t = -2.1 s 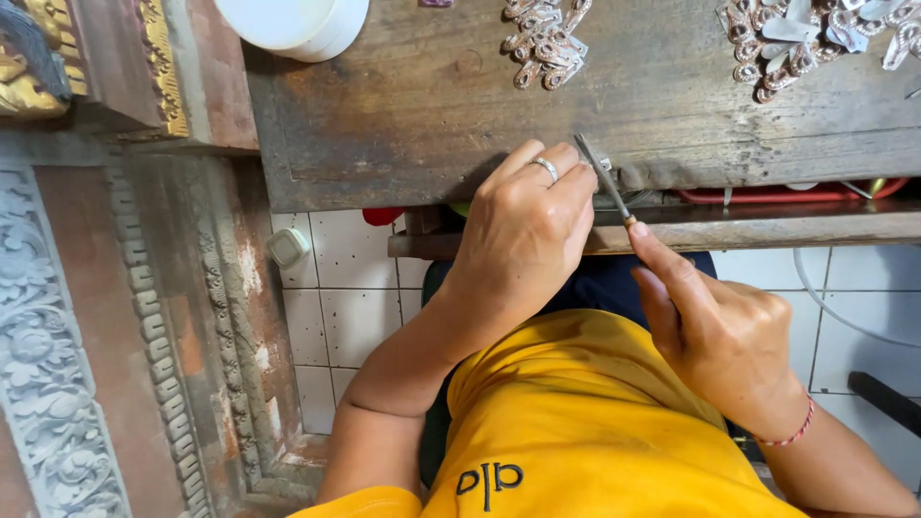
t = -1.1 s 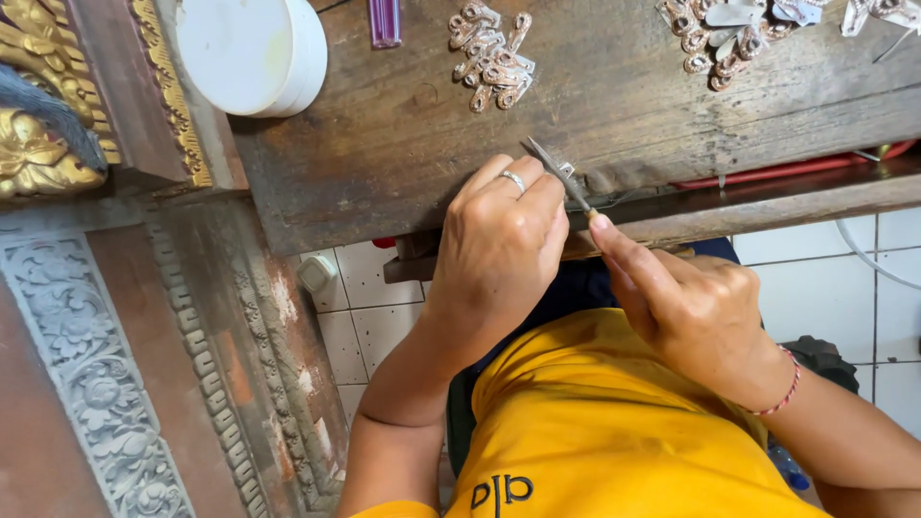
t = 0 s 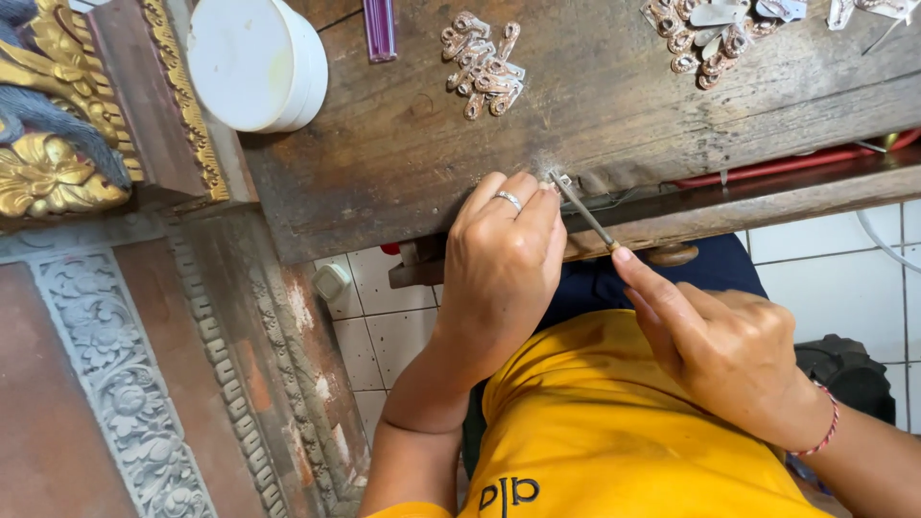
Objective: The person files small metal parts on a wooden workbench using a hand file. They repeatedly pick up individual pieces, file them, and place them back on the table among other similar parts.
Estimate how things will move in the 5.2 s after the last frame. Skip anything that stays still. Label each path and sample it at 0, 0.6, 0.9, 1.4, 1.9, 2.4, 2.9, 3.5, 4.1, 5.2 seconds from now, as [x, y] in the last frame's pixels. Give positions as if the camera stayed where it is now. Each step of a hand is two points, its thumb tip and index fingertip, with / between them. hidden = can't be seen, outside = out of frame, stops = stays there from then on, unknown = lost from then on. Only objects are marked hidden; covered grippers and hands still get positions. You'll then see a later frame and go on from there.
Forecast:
slim metal hand file: [587, 214] [552, 179] [582, 217] [587, 210] [566, 204] [588, 182] [546, 170] [547, 175] [550, 174] [612, 212]
right hand: [639, 289]/[622, 254] [622, 267]/[589, 226] [652, 298]/[617, 262] [642, 294]/[625, 252] [635, 292]/[606, 247] [641, 270]/[626, 229] [621, 261]/[589, 215] [619, 268]/[589, 223] [623, 268]/[593, 223] [668, 289]/[650, 259]

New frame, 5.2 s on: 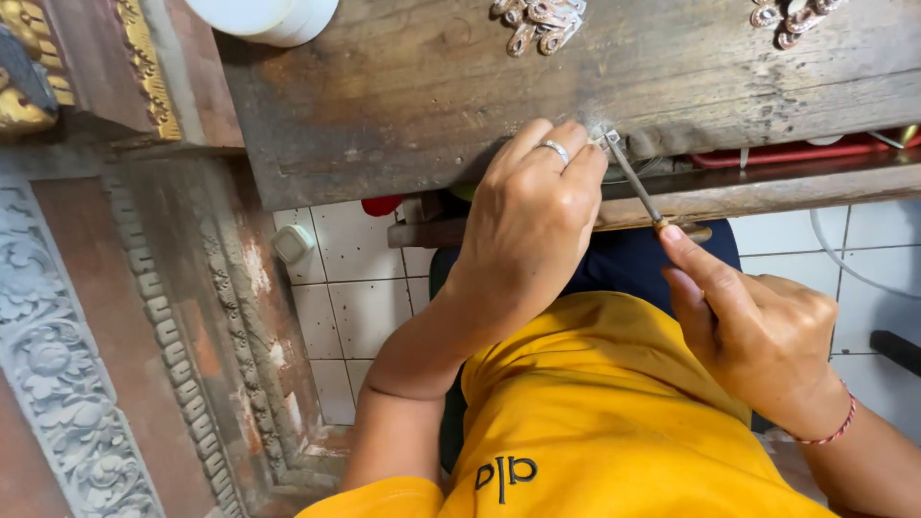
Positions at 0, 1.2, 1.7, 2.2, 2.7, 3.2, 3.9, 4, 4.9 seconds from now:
slim metal hand file: [636, 183] [607, 161] [605, 158] [611, 172] [619, 176] [614, 176] [636, 125] [638, 139] [613, 179]
left hand: [572, 168]/[583, 189] [589, 166]/[588, 184] [582, 166]/[578, 184] [582, 161]/[568, 188] [583, 161]/[567, 191] [583, 162]/[570, 189] [595, 146]/[597, 160] [586, 145]/[596, 157] [576, 149]/[578, 177]
right hand: [683, 268]/[673, 235] [648, 253]/[642, 208] [647, 248]/[645, 203] [649, 261]/[647, 213] [653, 266]/[656, 217] [647, 266]/[649, 217] [675, 228]/[666, 189] [679, 237]/[676, 195] [662, 264]/[646, 222]

